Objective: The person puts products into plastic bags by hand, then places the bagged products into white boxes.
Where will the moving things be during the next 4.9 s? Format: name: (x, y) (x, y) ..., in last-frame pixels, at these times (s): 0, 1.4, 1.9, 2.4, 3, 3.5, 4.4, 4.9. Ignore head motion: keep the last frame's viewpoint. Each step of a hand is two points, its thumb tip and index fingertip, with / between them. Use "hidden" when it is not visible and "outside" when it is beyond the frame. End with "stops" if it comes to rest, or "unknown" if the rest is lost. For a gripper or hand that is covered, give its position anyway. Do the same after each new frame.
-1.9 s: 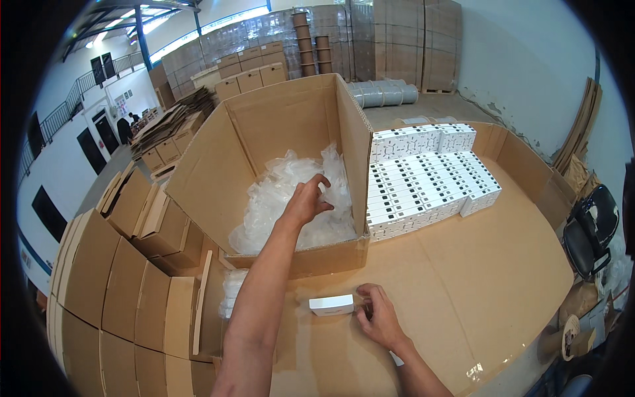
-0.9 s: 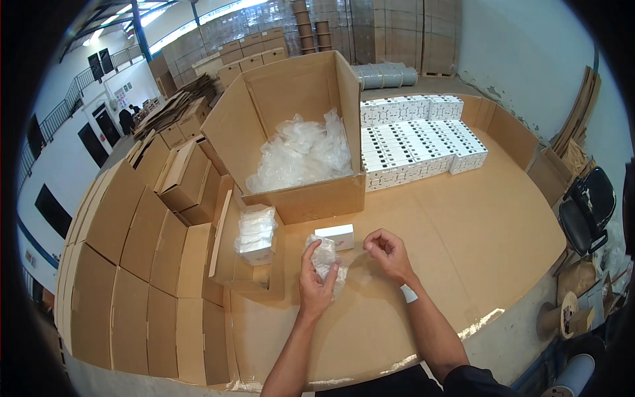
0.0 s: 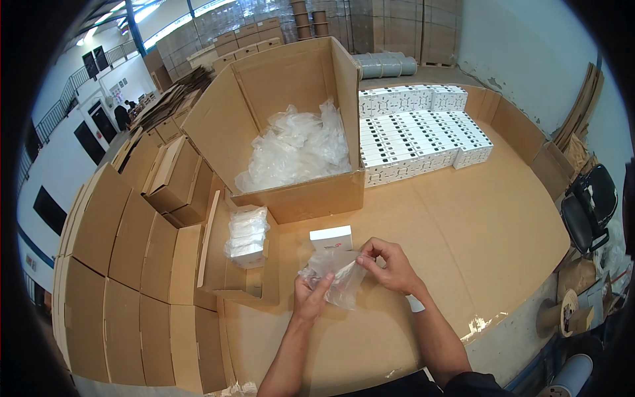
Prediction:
clear plastic bag: (334, 276) (349, 274) (347, 280) (340, 270) (334, 274) (343, 282) (344, 284) (348, 290)
left hand: (332, 273)/(331, 262) (327, 271)/(317, 273) (314, 271)/(310, 262) (322, 267)/(318, 261) (326, 265)/(326, 264) (336, 272)/(334, 268) (337, 274)/(333, 269) (347, 281)/(341, 270)
right hand: (360, 260)/(365, 261) (368, 246)/(369, 255) (362, 257)/(370, 271) (359, 259)/(359, 246) (350, 255)/(350, 266) (353, 262)/(356, 247) (355, 265)/(356, 260) (353, 273)/(354, 267)

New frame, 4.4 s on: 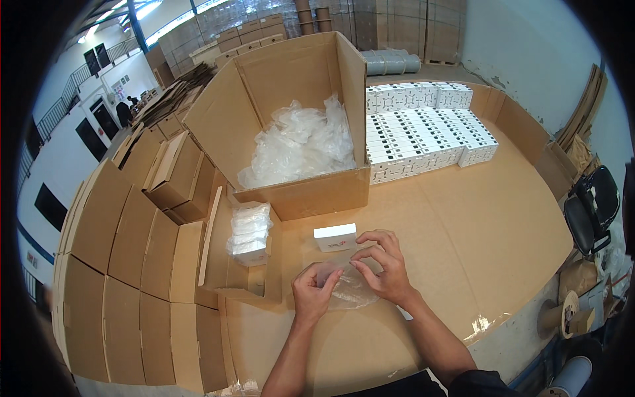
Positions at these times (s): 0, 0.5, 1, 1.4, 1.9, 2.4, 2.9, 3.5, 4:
clear plastic bag: (348, 282) (352, 288) (345, 283) (343, 265) (344, 268) (345, 269) (340, 269) (339, 274) (331, 271)
small white square device with red logo: (335, 237) (335, 237) (335, 237) (335, 237) (359, 213) (357, 211) (356, 223) (345, 246) (332, 251)
left hand: (341, 272)/(337, 267) (351, 279)/(345, 268) (351, 284)/(345, 272) (345, 279)/(336, 268) (346, 280)/(336, 271) (347, 283)/(337, 273) (344, 280)/(333, 270) (343, 279)/(332, 263) (322, 260)/(322, 257)
right hand: (360, 262)/(361, 258) (357, 271)/(359, 265) (350, 268)/(345, 261) (370, 236)/(364, 220) (382, 220)/(387, 209) (382, 224)/(389, 219) (382, 231)/(390, 223) (370, 237)/(375, 229) (353, 249)/(354, 229)

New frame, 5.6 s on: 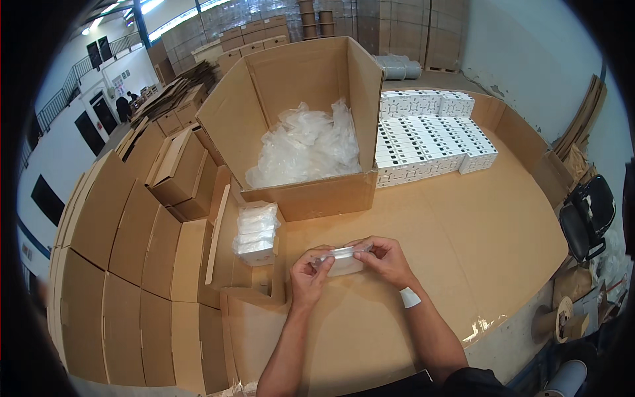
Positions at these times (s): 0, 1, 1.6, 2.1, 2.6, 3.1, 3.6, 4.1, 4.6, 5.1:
clear plastic bag: (342, 260) (341, 259) (342, 260) (347, 261) (344, 259) (325, 252) (252, 241) (245, 254) (248, 257) (255, 253)
small white square device with red logo: (343, 261) (342, 260) (343, 260) (348, 261) (344, 259) (330, 251) (255, 240) (245, 256) (249, 259) (255, 256)
left hand: (334, 258)/(332, 254) (331, 253)/(323, 252) (335, 265)/(331, 263) (338, 264)/(338, 257) (338, 262)/(329, 249) (331, 321)/(311, 298) (326, 356)/(318, 341) (327, 356)/(321, 344) (326, 355)/(320, 345) (341, 333)/(331, 315)
right hand: (358, 255)/(355, 248) (359, 264)/(353, 257) (357, 260)/(354, 248) (358, 261)/(355, 250) (363, 259)/(357, 239) (357, 253)/(355, 234) (297, 245)/(296, 231) (286, 252)/(272, 246) (281, 255)/(270, 250) (279, 263)/(272, 248)

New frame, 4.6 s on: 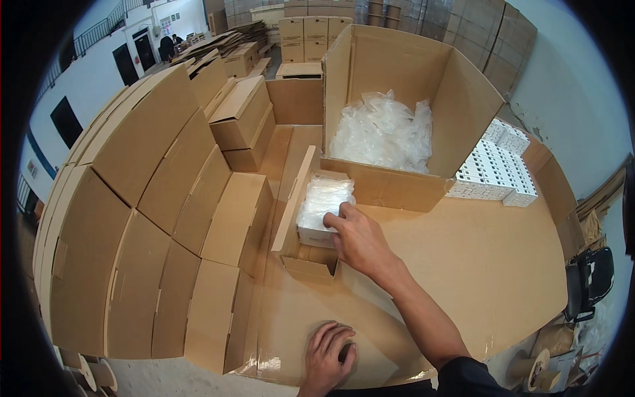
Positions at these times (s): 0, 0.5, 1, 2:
left hand: (355, 345)/(354, 334) (375, 325)/(372, 306) (395, 260)/(392, 243) (394, 251)/(389, 236)
right hand: (342, 234)/(333, 226) (340, 242)/(337, 225) (454, 228)/(456, 211) (509, 152)/(513, 135)

